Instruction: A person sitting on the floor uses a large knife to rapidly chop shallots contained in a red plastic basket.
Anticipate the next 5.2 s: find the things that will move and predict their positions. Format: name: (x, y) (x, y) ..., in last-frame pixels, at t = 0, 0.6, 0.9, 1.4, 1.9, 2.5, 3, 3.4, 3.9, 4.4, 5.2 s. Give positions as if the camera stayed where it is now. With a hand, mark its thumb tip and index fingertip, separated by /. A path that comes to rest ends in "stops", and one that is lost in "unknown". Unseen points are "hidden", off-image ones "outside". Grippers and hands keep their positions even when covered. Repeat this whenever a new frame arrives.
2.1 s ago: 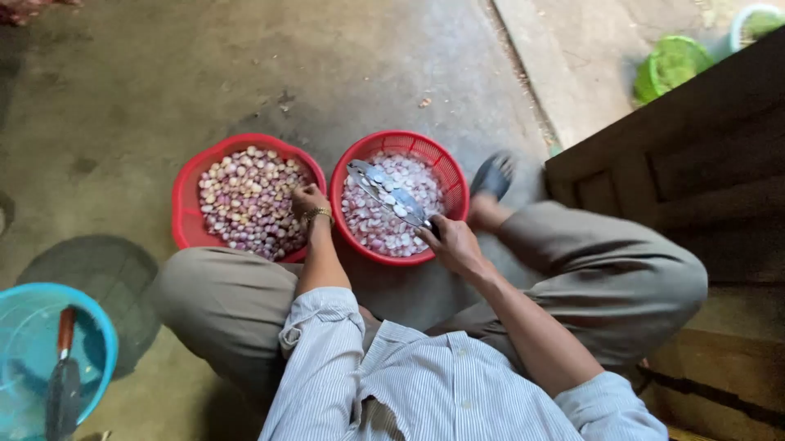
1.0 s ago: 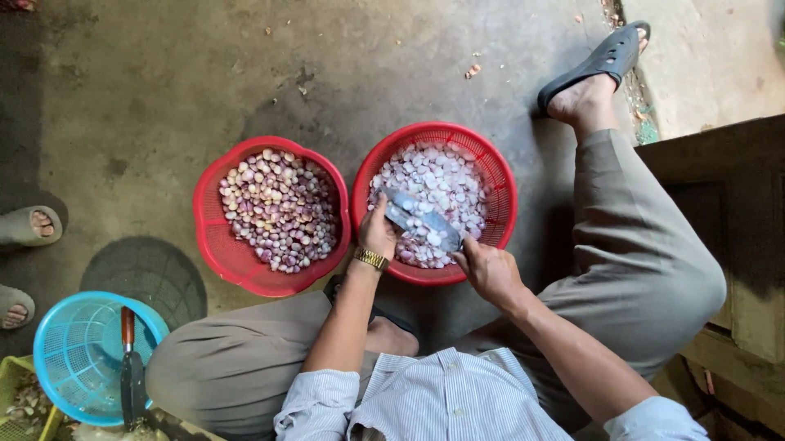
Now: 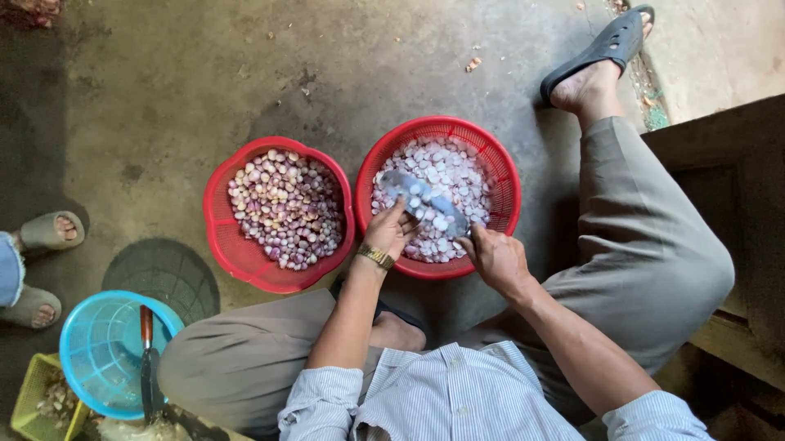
large slicing knife: (429, 208) (466, 221) (464, 219) (459, 219) (458, 218) (446, 218) (440, 225) (445, 223) (445, 219) (460, 216) (451, 218)
left hand: (401, 197)/(408, 207) (462, 236)/(458, 238) (448, 242)/(448, 245) (377, 185)/(373, 192) (336, 220)/(332, 218) (394, 184)/(410, 190) (403, 189)/(420, 194) (417, 200)/(422, 210) (418, 195)/(423, 204) (376, 199)/(379, 194) (350, 231)/(345, 225)
right hand: (461, 241)/(478, 241) (482, 253)/(494, 252) (481, 253)/(494, 253) (479, 254)/(492, 254) (478, 255)/(488, 250) (473, 257)/(485, 260) (465, 261)/(480, 265) (469, 259)/(484, 264) (467, 258)/(482, 264) (476, 251)/(490, 259) (470, 252)/(485, 260)

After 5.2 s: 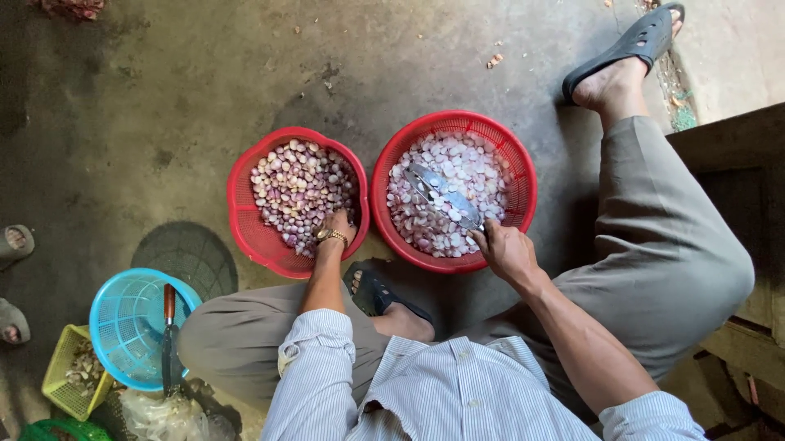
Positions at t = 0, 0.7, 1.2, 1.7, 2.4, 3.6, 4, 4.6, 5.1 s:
large slicing knife: (450, 201) (446, 202) (443, 198) (439, 204) (444, 198) (474, 171) (506, 154) (517, 139) (508, 140)
left hand: (352, 224)/(347, 219) (359, 182)/(358, 180) (406, 194)/(413, 198) (406, 190)/(413, 199) (336, 223)/(332, 223) (413, 195)/(410, 192) (455, 204)/(454, 199) (495, 197)/(494, 199) (442, 202)/(445, 213)
right hand: (472, 232)/(488, 239) (469, 235)/(483, 238) (469, 232)/(484, 234) (467, 236)/(484, 237) (470, 232)/(484, 236) (491, 216)/(499, 220) (530, 202)/(539, 226) (534, 198)/(536, 212) (525, 200)/(533, 214)

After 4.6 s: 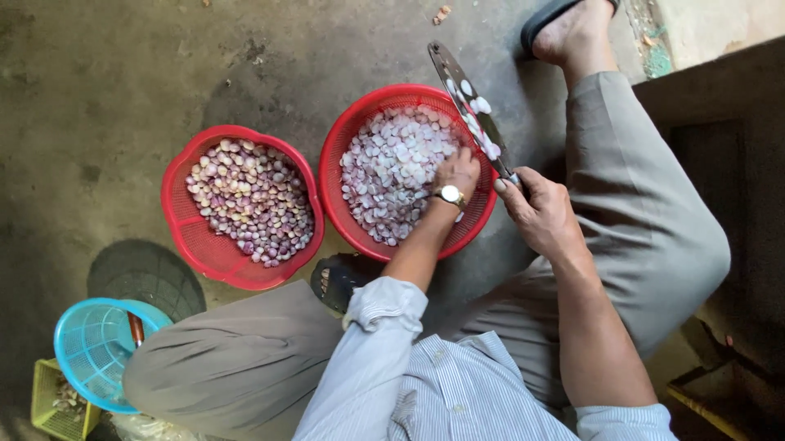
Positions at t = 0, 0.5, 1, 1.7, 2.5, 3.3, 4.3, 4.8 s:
large slicing knife: (473, 114) (462, 118) (465, 117) (453, 124) (493, 105) stops
left hand: (470, 166)/(469, 168) (412, 180)/(415, 192) (339, 166)/(343, 170) (357, 196)/(361, 200) (423, 144)/(412, 143) (425, 202)/(421, 198) (464, 191)/(459, 194) (472, 178)/(473, 177)
right hand: (500, 184)/(504, 198) (489, 189)/(500, 202) (487, 189)/(498, 198) (482, 189)/(493, 198) (510, 177)/(511, 184) (502, 178)/(505, 179) stops

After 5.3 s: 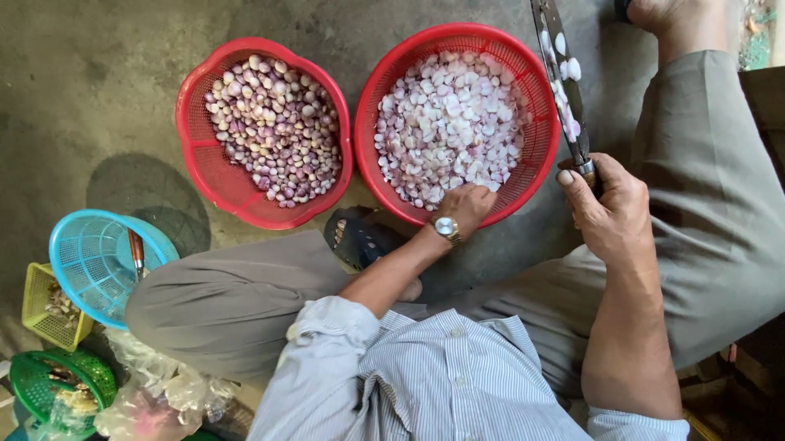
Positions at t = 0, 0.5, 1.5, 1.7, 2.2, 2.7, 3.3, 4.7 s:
large slicing knife: (564, 83) (590, 100) (573, 97) (518, 111) (444, 150) (441, 160) (452, 149) (482, 136)
left hand: (483, 195)/(482, 199) (384, 146)/(380, 145) (416, 199)/(412, 202) (419, 196)/(414, 197) (432, 202)/(431, 198) (413, 140)/(411, 136) (403, 127)/(420, 138) (392, 128)/(389, 122)
right hand: (566, 176)/(570, 177) (580, 177)/(581, 175) (569, 178)/(567, 179) (530, 191)/(538, 185) (472, 210)/(487, 205) (474, 209)/(491, 211) (478, 198)/(499, 203) (476, 192)/(464, 202)

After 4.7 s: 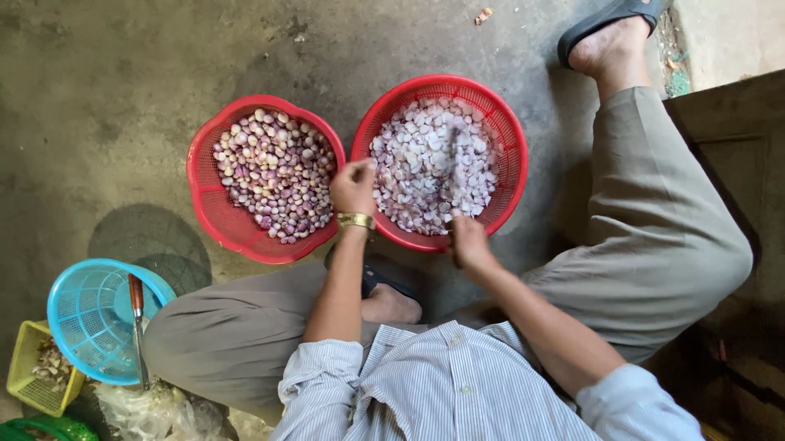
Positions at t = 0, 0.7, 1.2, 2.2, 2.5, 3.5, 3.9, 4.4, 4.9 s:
large slicing knife: (456, 172) (464, 182) (417, 213) (437, 187) (426, 187) (443, 171) (436, 179) (437, 187) (442, 177)
left hand: (379, 170)/(376, 165) (272, 159)/(272, 158) (259, 181)/(257, 180) (319, 155)/(323, 158) (366, 157)/(384, 162) (408, 170)/(417, 174) (400, 174)/(410, 184) (405, 173)/(412, 185) (322, 200)/(318, 195)
right hand: (457, 219)/(447, 230) (465, 215)/(453, 231) (436, 254)/(434, 274) (468, 220)/(484, 226) (462, 222)/(478, 223) (470, 214)/(488, 218) (466, 220)/(484, 223) (468, 225)/(488, 227) (466, 216)/(482, 218)

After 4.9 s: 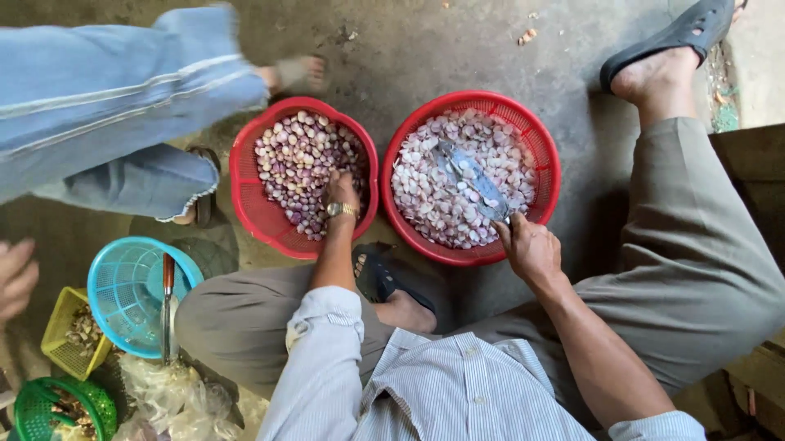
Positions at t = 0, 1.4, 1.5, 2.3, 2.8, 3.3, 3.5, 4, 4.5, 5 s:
large slicing knife: (476, 183) (467, 189) (467, 191) (463, 195) (469, 183) (467, 189) (479, 183) (464, 195) (468, 170) (467, 181)
left hand: (353, 194)/(350, 189) (436, 164)/(441, 176) (430, 161)/(442, 173) (440, 162)/(442, 174) (439, 172)/(447, 194) (428, 166)/(431, 182) (354, 172)/(349, 173) (351, 202)/(342, 190) (342, 160)/(355, 165) (418, 169)/(416, 166)

